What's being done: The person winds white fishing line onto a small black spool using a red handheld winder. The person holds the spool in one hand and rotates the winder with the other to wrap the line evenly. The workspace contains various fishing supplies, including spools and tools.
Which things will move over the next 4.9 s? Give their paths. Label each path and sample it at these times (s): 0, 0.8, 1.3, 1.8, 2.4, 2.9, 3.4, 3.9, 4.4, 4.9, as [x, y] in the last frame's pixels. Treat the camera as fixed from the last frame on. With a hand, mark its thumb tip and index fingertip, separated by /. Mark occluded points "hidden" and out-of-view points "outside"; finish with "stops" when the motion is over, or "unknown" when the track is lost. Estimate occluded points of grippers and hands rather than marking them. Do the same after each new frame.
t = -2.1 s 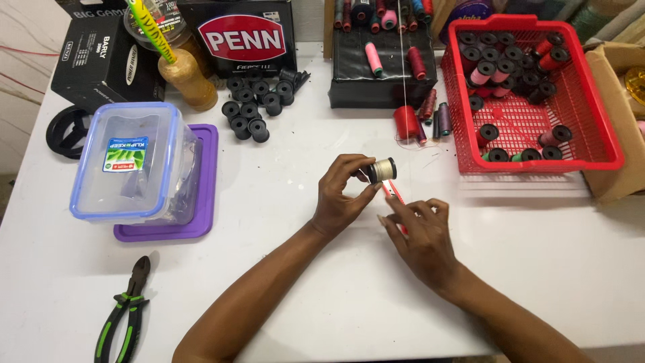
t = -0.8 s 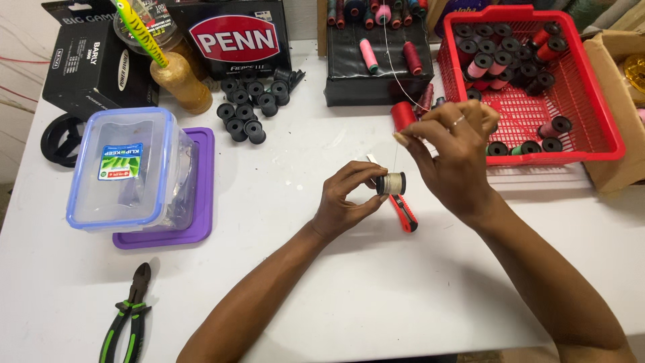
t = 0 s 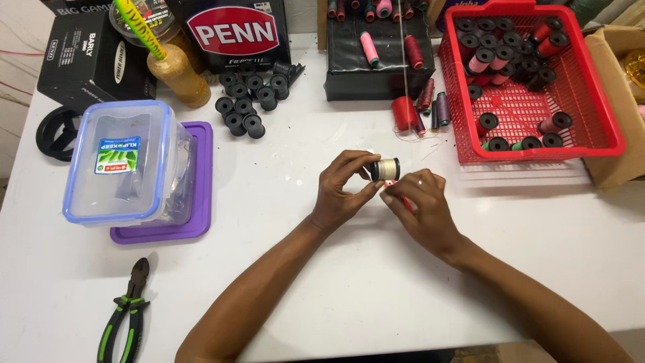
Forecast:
strand of white fishing line: [383, 192] [404, 136] [388, 129] [384, 199] [400, 161] [387, 146] [383, 198] [404, 212] [397, 129] [383, 147]
left hand: [382, 179]/[378, 156] [386, 187]/[384, 165] [386, 187]/[382, 163] [380, 179]/[375, 156] [387, 189]/[387, 165] [385, 188]/[383, 163] [383, 182]/[379, 158] [383, 183]/[380, 160] [388, 190]/[387, 164] [384, 186]/[382, 161]
right hand: [386, 197]/[386, 195] [401, 132]/[418, 134] [391, 128]/[394, 133] [386, 202]/[387, 201] [404, 159]/[408, 161] [387, 144]/[391, 148] [383, 202]/[386, 202] [405, 216]/[408, 218] [398, 127]/[404, 132] [383, 148]/[387, 151]

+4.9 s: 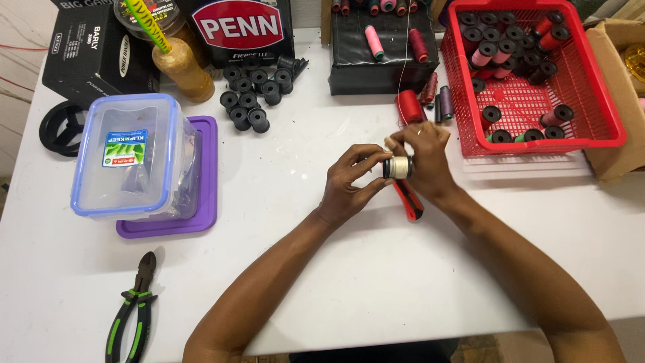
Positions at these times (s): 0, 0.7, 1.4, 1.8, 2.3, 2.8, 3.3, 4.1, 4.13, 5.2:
strand of white fishing line: [388, 140] [397, 201] [409, 127] [394, 117] [384, 176] [405, 202] [424, 151] [392, 113] [391, 116] [407, 207]
right hand: [388, 142]/[392, 145] [399, 204]/[400, 203] [411, 128]/[414, 132] [395, 119]/[397, 123] [387, 181]/[390, 181] [406, 205]/[407, 204] [423, 152]/[438, 158] [393, 115]/[396, 117] [392, 120]/[394, 121] [409, 210]/[410, 209]

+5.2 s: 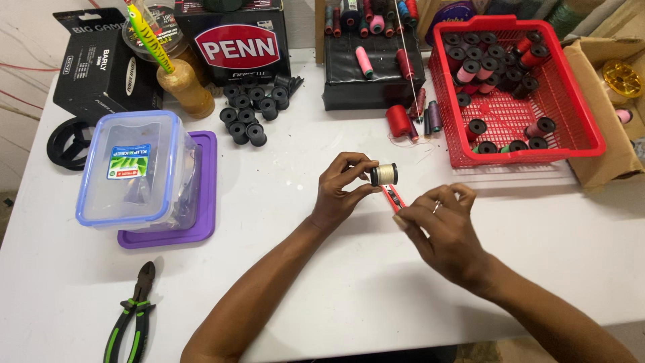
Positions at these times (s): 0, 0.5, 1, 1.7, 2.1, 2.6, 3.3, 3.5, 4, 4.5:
strand of white fishing line: [396, 216] [398, 145] [383, 128] [377, 195] [389, 199] [393, 142] [380, 162] [375, 189] [392, 207] [403, 159]
right hand: [398, 219]/[399, 217] [400, 145]/[403, 146] [384, 129]/[386, 131] [380, 198]/[378, 196] [391, 202]/[392, 200] [395, 142]/[399, 145] [379, 176]/[382, 169] [379, 189]/[383, 191] [395, 210]/[395, 209] [404, 159]/[408, 159]

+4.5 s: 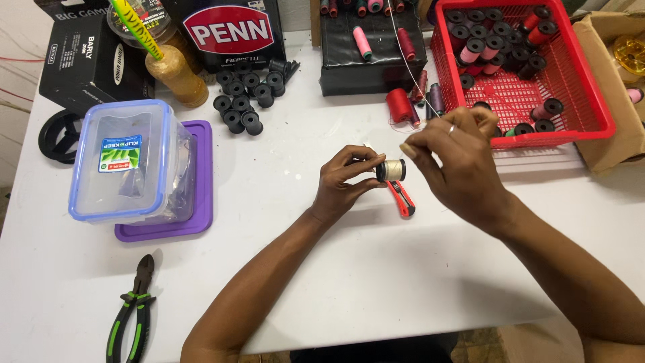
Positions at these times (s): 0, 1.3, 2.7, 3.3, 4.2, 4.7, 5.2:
strand of white fishing line: [403, 145] [377, 192] [393, 118] [386, 179] [399, 169] [389, 127] [386, 181]
right hand: [404, 145]/[408, 145] [380, 196]/[381, 196] [394, 116]/[397, 121] [385, 167]/[387, 169] [401, 170]/[406, 169] [392, 127]/[394, 130] [385, 168]/[387, 172]

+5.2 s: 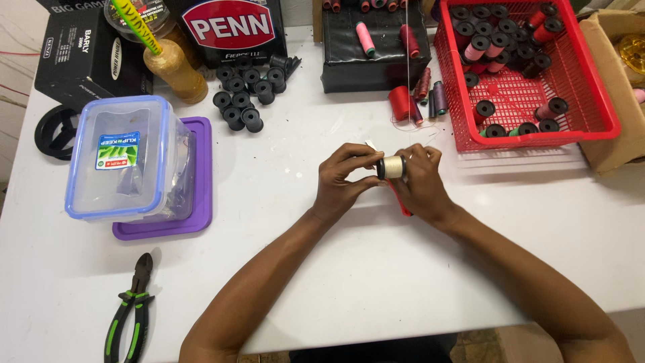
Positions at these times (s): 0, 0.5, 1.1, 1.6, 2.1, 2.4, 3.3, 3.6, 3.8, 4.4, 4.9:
small black spool with white line: [392, 167] [392, 167] [398, 176] [395, 173] [388, 163] [393, 170] [398, 175] [392, 167] [386, 162] [396, 173] [401, 179]
strand of white fishing line: [388, 180] [389, 196] [400, 148] [383, 137] [381, 188] [395, 199] [390, 122] [380, 148] [382, 178] [394, 188] [395, 140]
left hand: [386, 180]/[383, 152] [387, 182]/[384, 152] [392, 189]/[391, 160] [390, 185]/[388, 155] [384, 178]/[378, 149] [388, 185]/[384, 156] [391, 189]/[390, 159] [386, 180]/[382, 152] [383, 178]/[377, 148] [391, 188]/[387, 158] [393, 190]/[393, 161]
right hand: [387, 167]/[390, 171] [392, 198]/[393, 198] [403, 146]/[409, 147] [385, 136]/[388, 140] [384, 189]/[385, 190] [398, 202]/[397, 200] [392, 119]/[395, 122] [379, 156]/[382, 153] [382, 173]/[384, 177] [397, 191]/[399, 191] [397, 136]/[401, 137]

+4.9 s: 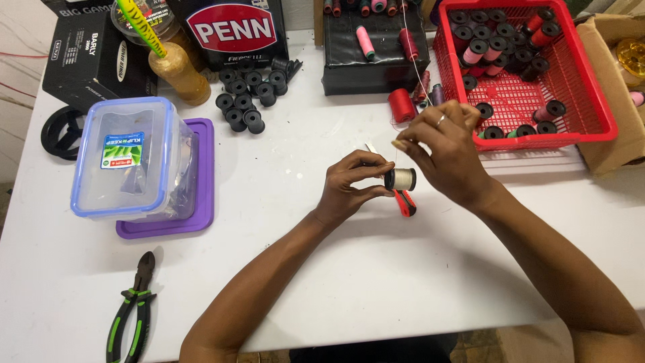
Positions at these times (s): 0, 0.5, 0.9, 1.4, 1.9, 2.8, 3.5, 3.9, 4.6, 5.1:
small black spool with white line: [400, 179] [395, 169] [385, 162] [396, 174] [402, 178] [384, 157] [388, 163] [393, 173] [396, 176] [393, 171]
strand of white fishing line: [394, 141] [383, 148] [378, 192] [400, 183] [397, 138] [381, 177] [391, 175] [397, 169] [402, 155] [400, 153]
left hand: [392, 191]/[393, 162] [389, 184]/[383, 154] [383, 178]/[374, 150] [392, 190]/[389, 160] [394, 190]/[394, 161] [382, 172]/[374, 144] [390, 180]/[382, 152] [392, 185]/[390, 157] [389, 185]/[391, 161] [394, 186]/[380, 152]
right hand: [396, 138]/[401, 139] [383, 150]/[387, 154] [379, 194]/[380, 195] [401, 187]/[406, 187] [398, 138]/[399, 143] [382, 178]/[384, 178] [394, 174]/[394, 174] [399, 171]/[403, 170] [422, 148]/[405, 146] [394, 174]/[391, 162]

